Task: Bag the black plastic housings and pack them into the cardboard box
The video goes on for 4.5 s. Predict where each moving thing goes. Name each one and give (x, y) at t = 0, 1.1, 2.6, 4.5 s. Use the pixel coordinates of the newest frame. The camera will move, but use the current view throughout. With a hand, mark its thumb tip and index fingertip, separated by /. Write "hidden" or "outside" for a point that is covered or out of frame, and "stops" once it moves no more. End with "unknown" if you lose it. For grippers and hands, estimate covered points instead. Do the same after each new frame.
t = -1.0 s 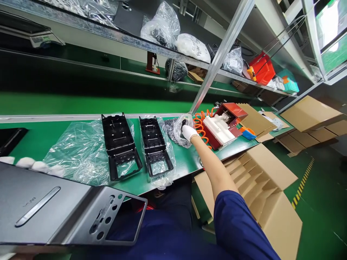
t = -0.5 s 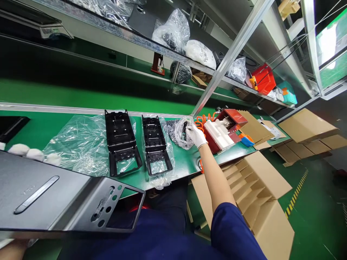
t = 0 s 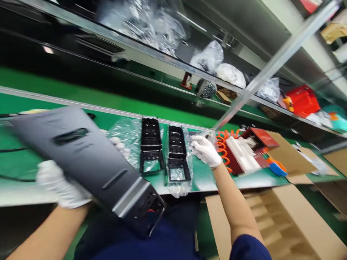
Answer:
long black plastic housing: (97, 168) (128, 183) (133, 185) (269, 201)
left hand: (49, 158)/(99, 135) (103, 152)/(129, 147) (108, 157)/(128, 151) unknown
right hand: (191, 145)/(190, 138) (111, 134)/(119, 133) (103, 138)/(115, 133) (295, 242)/(295, 245)

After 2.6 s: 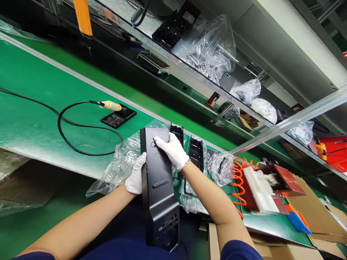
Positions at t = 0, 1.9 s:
long black plastic housing: (160, 186) outside
right hand: (152, 138)/(157, 135) outside

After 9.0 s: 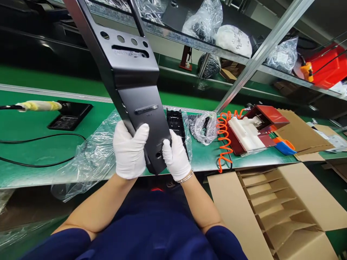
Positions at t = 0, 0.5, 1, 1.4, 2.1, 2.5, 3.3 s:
long black plastic housing: (140, 94) (182, 80) (182, 87) (178, 77) (167, 86) (173, 76) (175, 100)
left hand: (149, 123)/(136, 130) (182, 137)/(161, 112) (173, 132)/(170, 113) (171, 131)/(162, 116) (158, 124)/(159, 122) (181, 136)/(164, 112) (151, 114)/(168, 110)
right hand: (164, 141)/(168, 128) (181, 131)/(185, 125) (183, 129)/(186, 124) (179, 129)/(184, 124) (177, 130)/(180, 118) (186, 132)/(190, 119) (186, 132)/(188, 121)

